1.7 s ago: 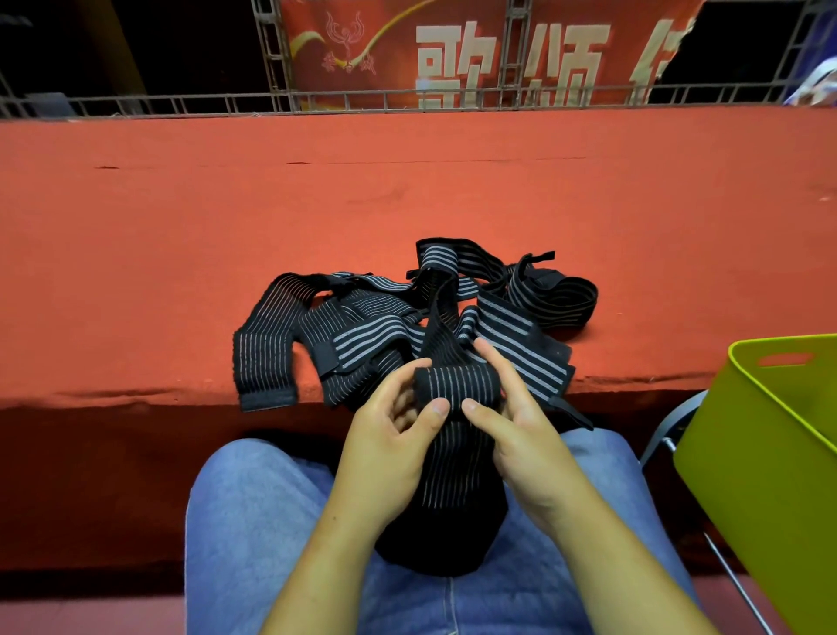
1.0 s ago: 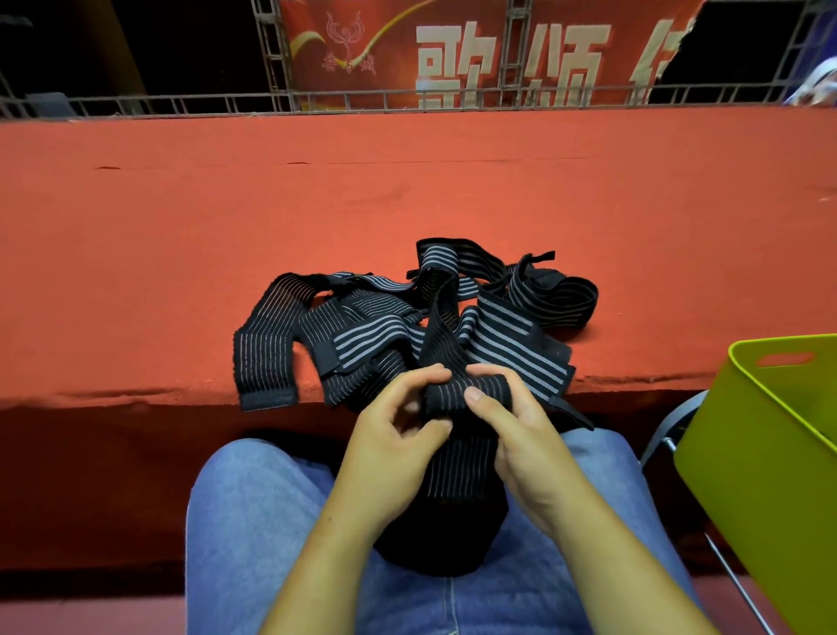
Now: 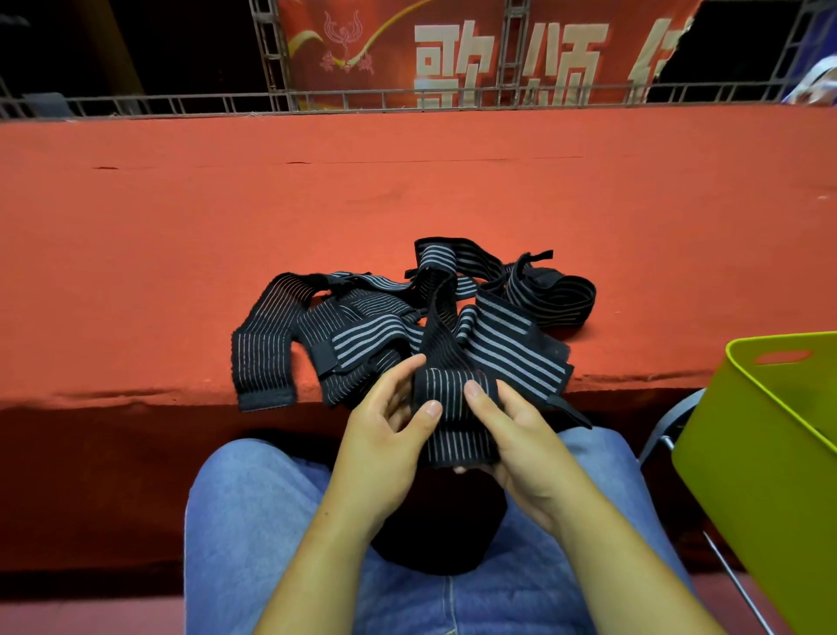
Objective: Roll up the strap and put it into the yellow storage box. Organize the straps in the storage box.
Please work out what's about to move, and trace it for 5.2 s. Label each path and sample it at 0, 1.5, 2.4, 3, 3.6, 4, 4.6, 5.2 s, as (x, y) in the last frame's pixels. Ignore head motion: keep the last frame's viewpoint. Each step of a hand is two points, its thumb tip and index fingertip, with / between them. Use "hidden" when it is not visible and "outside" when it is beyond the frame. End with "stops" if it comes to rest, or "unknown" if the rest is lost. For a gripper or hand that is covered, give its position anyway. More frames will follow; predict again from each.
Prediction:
black strap with thin white stripes: (455, 398) (571, 370) outside outside outside outside outside outside
left hand: (434, 409)/(429, 362) (555, 354)/(562, 342) outside outside outside outside outside outside
right hand: (465, 387)/(448, 378) (575, 347)/(556, 355) outside outside outside outside outside outside

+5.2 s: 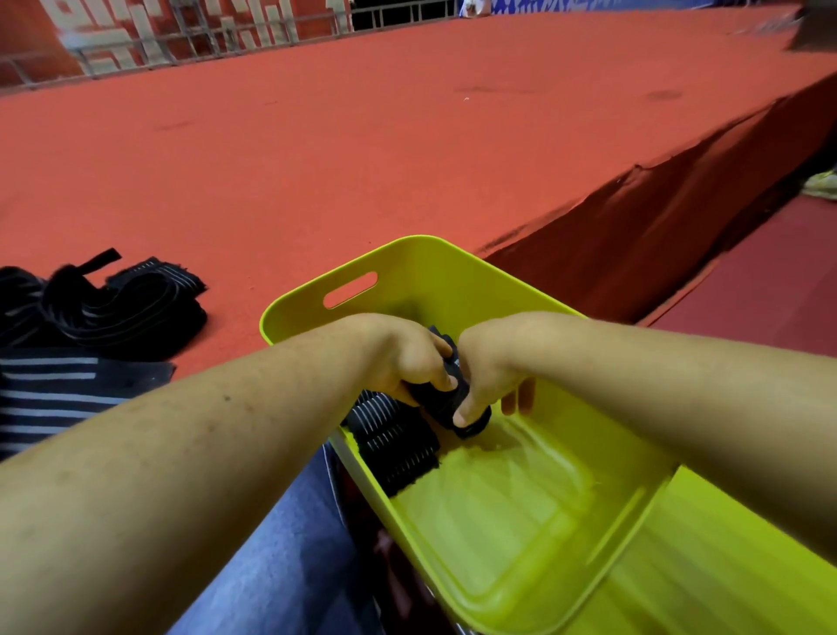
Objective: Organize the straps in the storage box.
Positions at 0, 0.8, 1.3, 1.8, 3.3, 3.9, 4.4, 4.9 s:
black strap with thin white stripes: (455, 406) (474, 411) (480, 428) (467, 429) (481, 451) (474, 444) (483, 443) (486, 439)
black strap with wide gray stripes: (447, 351) (447, 351) (442, 390) (439, 375) (447, 372) (445, 369) (448, 388) hidden
left hand: (449, 385)/(454, 356) (446, 355)/(446, 373) (420, 367)/(440, 363) (417, 354)/(422, 351) (461, 331)/(447, 354) (431, 359)/(415, 366) (453, 372)/(436, 375) (456, 399)/(442, 393)
right hand: (454, 420)/(489, 399) (497, 419)/(504, 392) (499, 398)/(479, 393) (488, 423)/(479, 406) (496, 452)/(487, 421) (489, 446)/(480, 415) (495, 442)/(475, 401) (505, 431)/(476, 404)

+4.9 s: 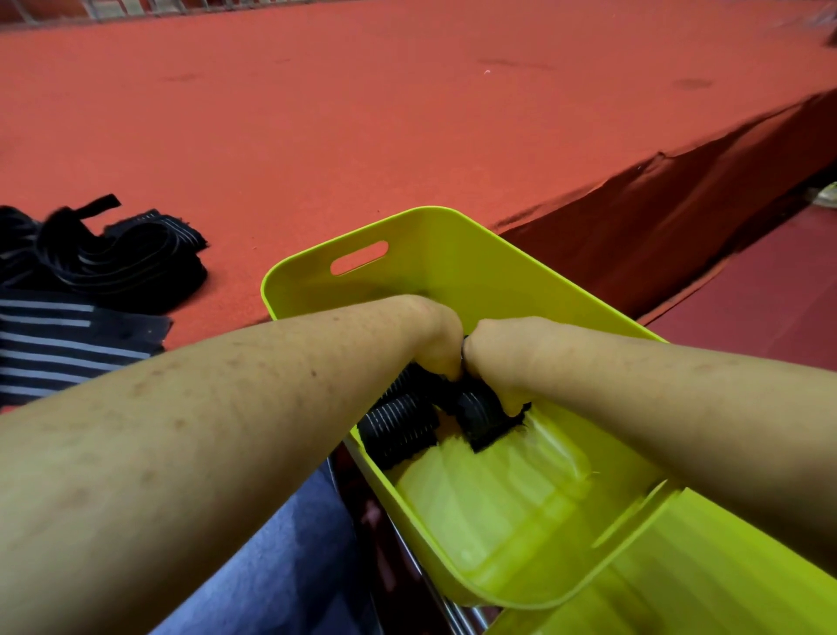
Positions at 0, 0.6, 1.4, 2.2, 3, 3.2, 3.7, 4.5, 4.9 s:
black strap with thin white stripes: (485, 415) (460, 406) (457, 400) (439, 408) (462, 417) stops
left hand: (458, 373)/(444, 367) (446, 367)/(435, 363) (441, 360)/(441, 331) (412, 288)/(424, 281) (451, 376)/(427, 366) (455, 383)/(429, 361) (432, 381)/(427, 361) (404, 347)/(416, 309) (469, 371)/(432, 339)
right hand: (506, 407)/(478, 379) (481, 393)/(469, 382) (476, 400)/(510, 397) (483, 414)/(495, 411) (470, 364)/(489, 372) (457, 348)/(469, 383) (453, 322)/(463, 350) (456, 331)/(454, 341) (455, 327)/(456, 345)

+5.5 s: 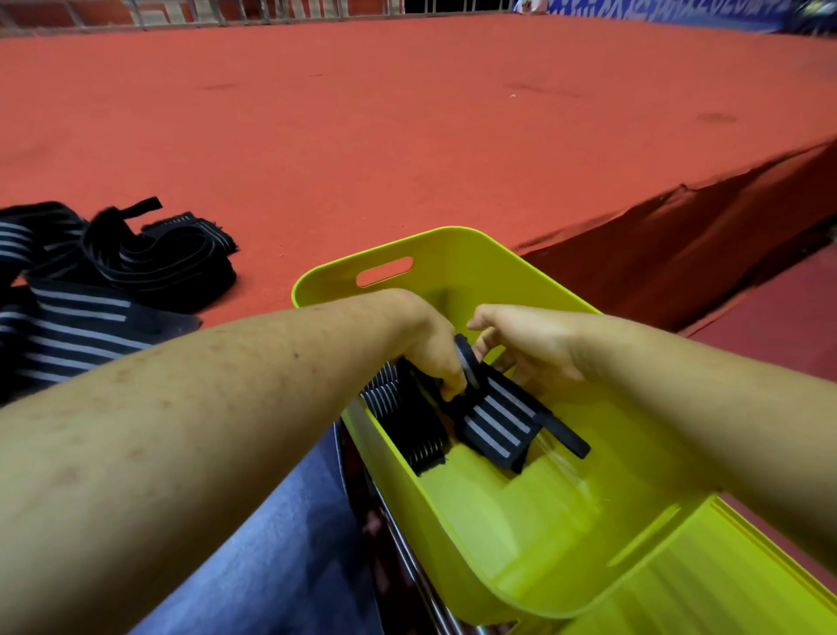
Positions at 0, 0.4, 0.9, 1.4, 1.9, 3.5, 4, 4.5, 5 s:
black strap with wide gray stripes: (471, 386) (458, 372) (441, 373) (431, 369) (415, 330) (344, 223) (277, 203) (258, 165) (242, 173)
black strap with thin white stripes: hidden hidden hidden hidden hidden hidden (453, 380) (437, 351) (426, 346)
left hand: (451, 405)/(443, 377) (419, 393)/(445, 365) (407, 388)/(438, 359) (396, 381)/(429, 359) (378, 348)/(409, 322) (329, 236)/(361, 208) (257, 201)/(290, 182) (231, 161)/(262, 140) (206, 169)/(254, 159)
right hand: (464, 328)/(478, 369) (491, 362)/(446, 356) (471, 374)/(473, 369) (474, 384)/(476, 367) (467, 404)/(467, 366) (478, 368)/(469, 371) (474, 377)/(494, 367) (501, 379)/(485, 363) (360, 162)/(308, 152)

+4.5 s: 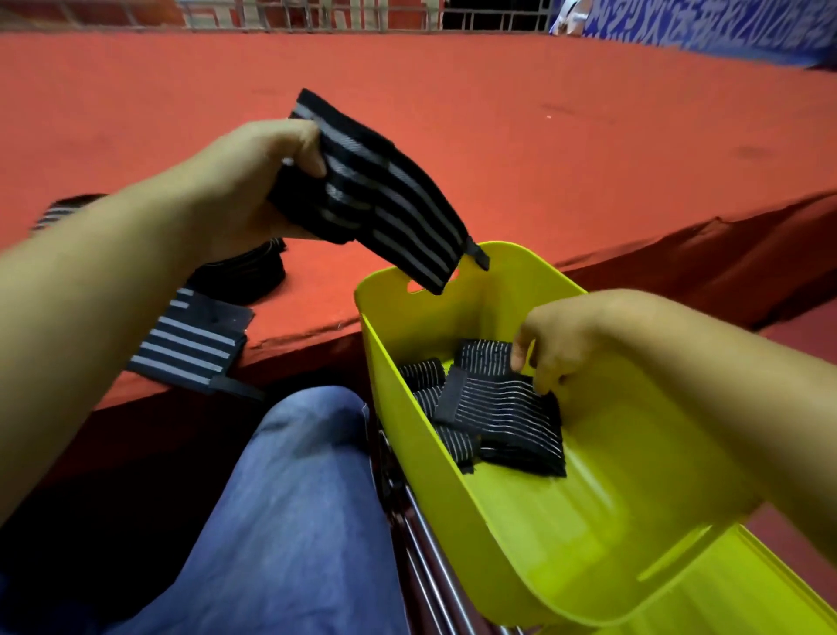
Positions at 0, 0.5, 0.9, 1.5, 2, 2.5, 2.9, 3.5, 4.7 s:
black strap with wide gray stripes: (343, 177) (336, 185) (338, 199) (349, 193) (357, 192) (328, 173) (404, 199) (391, 185) (434, 242)
left hand: (319, 172)/(351, 156) (311, 180)/(345, 173) (324, 212)/(355, 153) (373, 239)/(347, 156) (372, 232)/(356, 175) (334, 195)/(312, 151) (378, 189)/(393, 122) (401, 216)/(380, 157) (428, 210)/(425, 209)
right hand: (537, 391)/(521, 374) (443, 182)/(391, 169) (355, 240)/(366, 211) (394, 252)/(398, 252) (395, 242)/(393, 248) (398, 246)/(389, 265) (422, 229)/(404, 236) (426, 244)/(399, 233) (436, 238)/(415, 231)

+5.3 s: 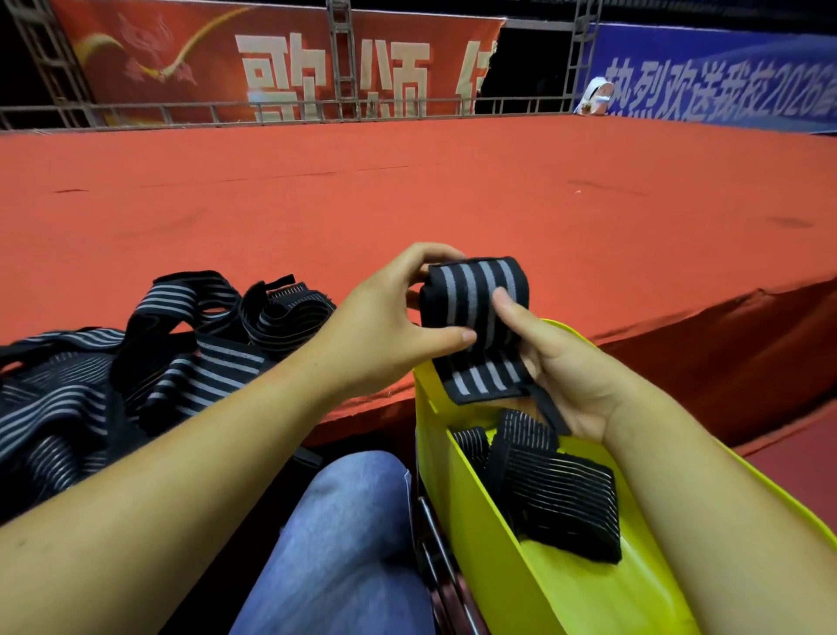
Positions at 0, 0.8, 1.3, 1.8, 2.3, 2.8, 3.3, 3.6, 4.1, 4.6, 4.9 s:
black strap with thin white stripes: (562, 501) (562, 501) (562, 501) (567, 525) (606, 584) stops
black strap with wide gray stripes: (473, 305) (496, 325) (485, 331) (506, 355) (506, 354) (506, 354) (527, 373) (540, 405) (537, 426) (533, 434) (541, 424)
black strap with thin white stripes: (527, 431) (527, 431) (527, 431) (527, 431) (527, 431) (504, 462) (605, 478) (666, 464) (702, 470) (694, 473) (688, 473)
left hand: (472, 335)/(464, 263) (500, 310)/(506, 311) (494, 332)/(475, 306) (520, 363)/(495, 323) (520, 362)/(494, 324) (518, 361)/(492, 323) (545, 379)/(512, 340) (541, 427)/(538, 368) (542, 440)/(537, 380) (531, 449)/(515, 390) (521, 426)/(529, 389)
right hand: (491, 298)/(448, 324) (499, 334)/(483, 289) (566, 440)/(572, 437) (550, 521)/(561, 478) (594, 509)/(605, 496) (524, 499)/(522, 466) (592, 448)/(569, 449) (603, 450)/(576, 458) (605, 466)/(579, 459) (601, 469)/(579, 459) (599, 469)/(569, 460)

